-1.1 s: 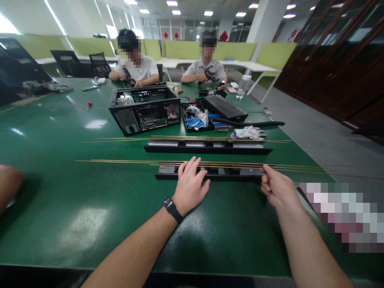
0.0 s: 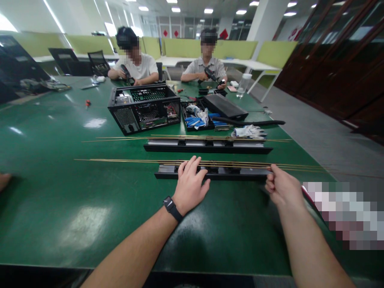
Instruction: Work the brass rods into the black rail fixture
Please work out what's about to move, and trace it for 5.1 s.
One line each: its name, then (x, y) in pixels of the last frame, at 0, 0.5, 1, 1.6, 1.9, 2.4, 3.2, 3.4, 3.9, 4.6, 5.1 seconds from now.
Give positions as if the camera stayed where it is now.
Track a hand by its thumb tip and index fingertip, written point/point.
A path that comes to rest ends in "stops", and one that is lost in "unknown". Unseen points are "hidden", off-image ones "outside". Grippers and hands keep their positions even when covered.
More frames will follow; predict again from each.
thin brass rod: (272, 169) (274, 169) (278, 170) (279, 169) (269, 168) (259, 168) (240, 168) (229, 167) (220, 167) (213, 166) (207, 166)
right hand: (270, 162)/(269, 168) (269, 162)/(268, 168) (275, 162)/(275, 169) (277, 163)/(275, 168) (259, 163)/(259, 168) (261, 165)/(260, 168) (261, 164)/(259, 169) (253, 164)/(252, 169) stops

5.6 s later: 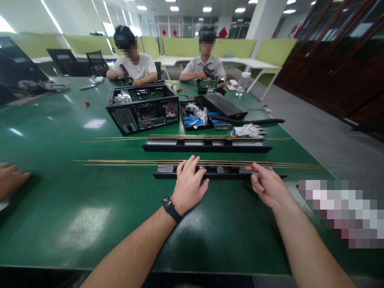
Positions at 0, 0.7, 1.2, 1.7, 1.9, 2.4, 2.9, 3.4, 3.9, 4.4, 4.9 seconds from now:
thin brass rod: (202, 166) (201, 165) (198, 165) (196, 166) (195, 166) (195, 165) (195, 166) (196, 166) (193, 167) (186, 166) (181, 166)

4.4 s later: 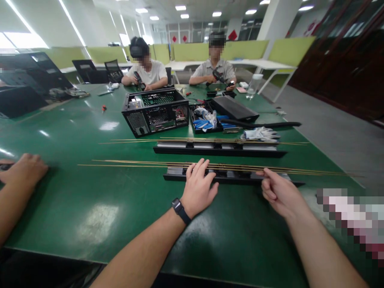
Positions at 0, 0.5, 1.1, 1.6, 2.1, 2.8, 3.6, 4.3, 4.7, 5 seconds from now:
thin brass rod: (196, 169) (191, 168) (181, 168) (176, 167) (176, 167) (173, 167) (182, 167) (192, 169) (197, 168) (198, 168)
right hand: (262, 168)/(259, 173) (263, 167)/(259, 172) (261, 169)/(257, 173) (260, 169)/(255, 173) (259, 169)/(254, 173) (259, 169)/(257, 174) (265, 168)/(264, 173) (273, 167)/(271, 173) (272, 168)/(271, 173) (268, 167)/(266, 173)

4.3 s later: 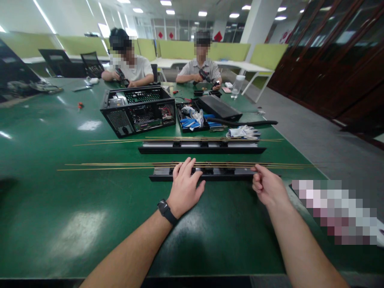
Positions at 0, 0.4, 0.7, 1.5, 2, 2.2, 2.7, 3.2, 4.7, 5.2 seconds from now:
thin brass rod: (179, 168) (185, 167) (185, 168) (197, 168) (203, 168) (203, 168) (211, 168) (219, 168) (238, 167) (242, 167)

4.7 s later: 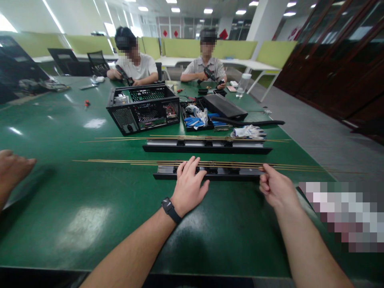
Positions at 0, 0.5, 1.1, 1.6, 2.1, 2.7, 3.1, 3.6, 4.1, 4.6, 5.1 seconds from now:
thin brass rod: (243, 168) (248, 168) (248, 168) (258, 169) (261, 168) (268, 170) (269, 169) (272, 170) (272, 170) (267, 170) (255, 168)

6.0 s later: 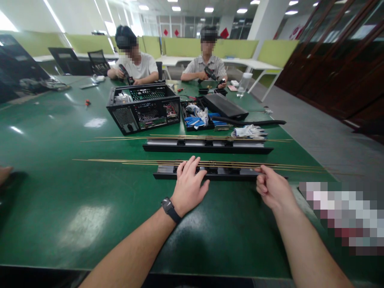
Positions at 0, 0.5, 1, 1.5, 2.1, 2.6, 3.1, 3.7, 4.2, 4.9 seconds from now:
thin brass rod: (235, 167) (222, 167) (212, 167) (206, 166) (199, 166) (192, 166) (184, 166) (171, 166) (163, 166) (162, 165)
right hand: (258, 163)/(256, 169) (253, 164)/(251, 169) (252, 165)/(249, 169) (252, 165)/(248, 170) (254, 164)/(251, 168) (251, 165)/(247, 169) (249, 165)/(246, 169) (253, 164)/(249, 168) (254, 164)/(250, 169) (249, 164)/(245, 169)

